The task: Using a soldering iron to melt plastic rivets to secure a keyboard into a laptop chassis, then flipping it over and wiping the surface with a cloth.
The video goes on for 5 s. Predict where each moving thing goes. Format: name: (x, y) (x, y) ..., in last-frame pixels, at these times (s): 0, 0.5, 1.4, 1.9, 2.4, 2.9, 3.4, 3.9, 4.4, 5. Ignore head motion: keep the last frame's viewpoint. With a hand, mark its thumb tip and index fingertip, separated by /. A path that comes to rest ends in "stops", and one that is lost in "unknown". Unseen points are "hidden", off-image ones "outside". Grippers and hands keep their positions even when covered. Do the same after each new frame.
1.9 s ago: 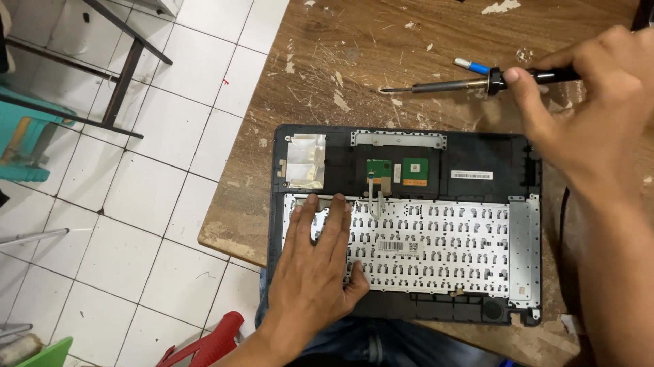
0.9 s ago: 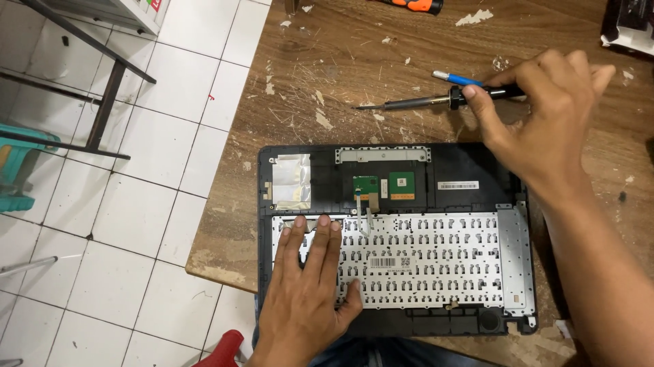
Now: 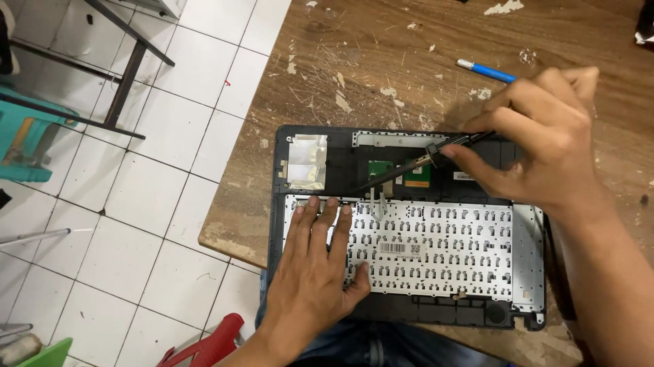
black soldering iron: (426, 159) (422, 162) (423, 163) (423, 163) (425, 161) (425, 162) (423, 162) (435, 155) (476, 111) (493, 95)
left hand: (364, 262)/(347, 208) (366, 262)/(347, 208) (365, 261)/(348, 209) (366, 261)/(348, 207) (366, 262)/(348, 207) (367, 261)/(348, 209) (367, 262)/(350, 208) (366, 261)/(349, 210) (372, 263)/(346, 210) (314, 210)/(305, 170)
right hand: (438, 148)/(473, 135) (435, 151)/(467, 138) (434, 152)/(469, 139) (433, 151)/(469, 140) (439, 151)/(473, 139) (435, 155)/(468, 137) (433, 153)/(465, 138) (452, 151)/(487, 132) (497, 91)/(537, 94) (521, 76)/(561, 76)

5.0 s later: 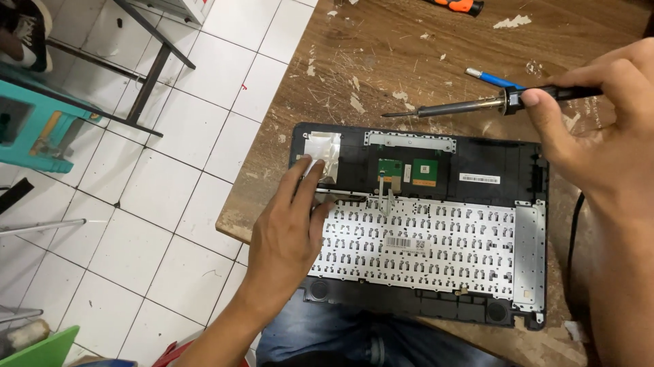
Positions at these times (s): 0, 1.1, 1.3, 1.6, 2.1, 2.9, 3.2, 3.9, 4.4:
black soldering iron: (501, 102) (482, 99) (479, 99) (480, 99) (433, 147) (417, 164) stops
left hand: (328, 202)/(321, 164) (308, 223)/(329, 191) (305, 230)/(330, 196) (314, 225)/(329, 196) (345, 235)/(330, 198) (345, 236)/(330, 203) stops
right hand: (528, 85)/(566, 86) (504, 91)/(532, 93) (502, 91)/(529, 92) (503, 91)/(534, 93) (451, 139)/(496, 137) (437, 155)/(465, 149) (437, 154)/(464, 147) (435, 158)/(460, 150) (433, 153)/(464, 150)

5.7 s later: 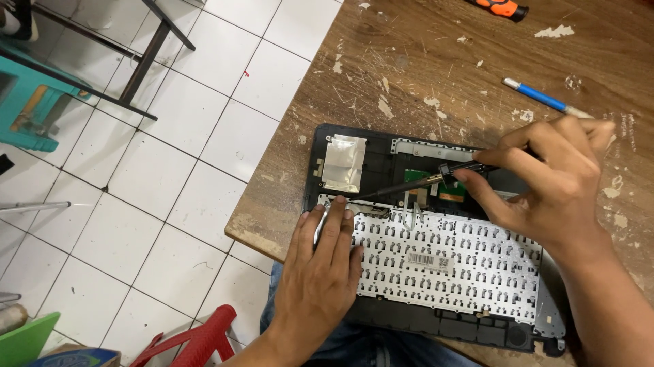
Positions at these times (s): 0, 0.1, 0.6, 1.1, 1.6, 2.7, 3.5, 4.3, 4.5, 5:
black soldering iron: (439, 177) (440, 177) (441, 176) (466, 169) (523, 107) (442, 168) (419, 181) (414, 184) stops
left hand: (362, 247)/(350, 213) (363, 248)/(350, 214) (363, 249)/(350, 214) (366, 249)/(351, 203) (367, 248)/(350, 202) (376, 267)/(349, 216) stops
right hand: (458, 172)/(484, 167) (458, 172)/(487, 168) (456, 173)/(487, 168) (484, 163)/(523, 158) (553, 99)/(587, 112) (463, 163)/(492, 158) (441, 176)/(468, 169) (434, 180)/(456, 171) stops

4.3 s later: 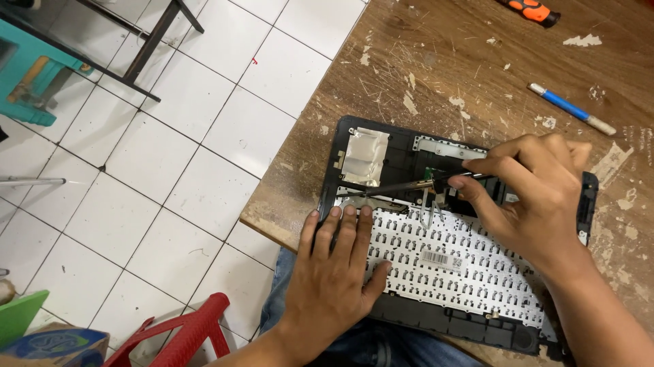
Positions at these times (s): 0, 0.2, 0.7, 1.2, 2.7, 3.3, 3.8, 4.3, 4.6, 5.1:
black soldering iron: (432, 182) (431, 183) (430, 183) (430, 182) (519, 111) (521, 110) (523, 117) (588, 181) (592, 214) (583, 212)
left hand: (392, 262)/(367, 210) (392, 262)/(367, 210) (392, 262)/(367, 210) (392, 263)/(365, 212) (365, 205)/(360, 183) (333, 214)/(363, 200) (343, 209)/(372, 194) (345, 214)/(370, 202) (361, 216)/(369, 210) (389, 235)/(380, 201)
right hand: (454, 180)/(476, 172) (451, 179)/(477, 173) (450, 180)/(475, 173) (450, 182)/(476, 172) (547, 106)/(554, 115) (549, 105)/(556, 116) (556, 109)/(560, 120) (631, 182)/(631, 190) (626, 210)/(634, 216) (616, 217)/(633, 219)

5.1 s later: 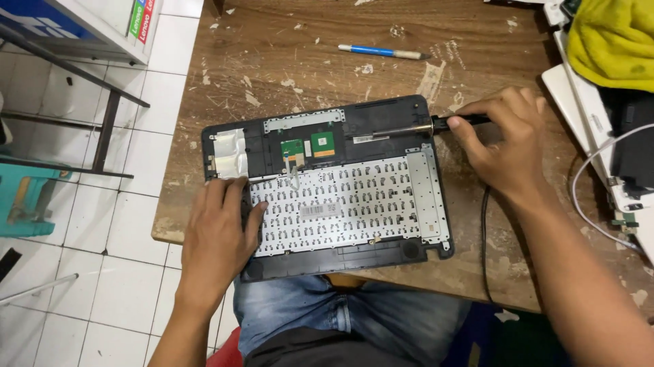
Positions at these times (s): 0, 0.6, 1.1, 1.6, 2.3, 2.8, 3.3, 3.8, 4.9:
black soldering iron: (429, 126) (399, 106) (319, 70) (302, 59) (298, 62) (335, 51) (455, 123) (450, 131) (475, 168)
black laptop chassis with silver-backed keyboard: (325, 190) (315, 186) (305, 183) (303, 183) (299, 181) (303, 184) (315, 185) (319, 182) (320, 184)
left hand: (262, 204)/(245, 179) (214, 208)/(218, 177) (198, 208)/(206, 202) (194, 209)/(205, 207) (188, 203)/(203, 203) (193, 208)/(204, 207) (344, 238)/(340, 203) (361, 219)/(355, 185) (348, 254)/(373, 230)
right hand: (452, 120)/(466, 115) (419, 110)/(436, 96) (331, 66)/(346, 56) (313, 54)/(330, 44) (309, 60)/(323, 48) (348, 44)/(368, 39) (475, 110)/(486, 109) (466, 123)/(482, 111) (486, 155)/(501, 142)

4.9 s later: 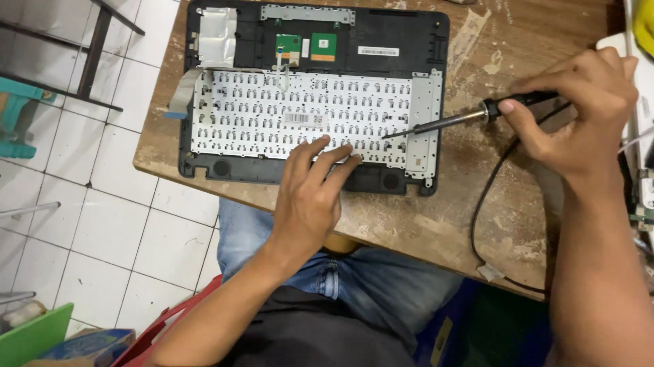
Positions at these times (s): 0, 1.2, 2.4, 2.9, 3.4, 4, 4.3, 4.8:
black soldering iron: (482, 113) (481, 113) (494, 62) (483, 31) (474, 19) (436, 36) (428, 91) (416, 117)
black laptop chassis with silver-backed keyboard: (312, 99) (312, 97) (315, 101) (315, 104) (318, 110) (320, 109) (306, 94) (311, 82)
left hand: (325, 178)/(356, 155) (387, 200)/(368, 149) (339, 194)/(361, 186) (357, 198)/(359, 192) (377, 178)/(352, 168) (368, 146)/(340, 137) (342, 146)/(311, 126) (316, 156)/(309, 142)
right hand: (499, 98)/(519, 88) (502, 96)/(519, 93) (514, 38)/(529, 32) outside outside (454, 11)/outside (446, 73)/(461, 61) (436, 104)/(450, 93)

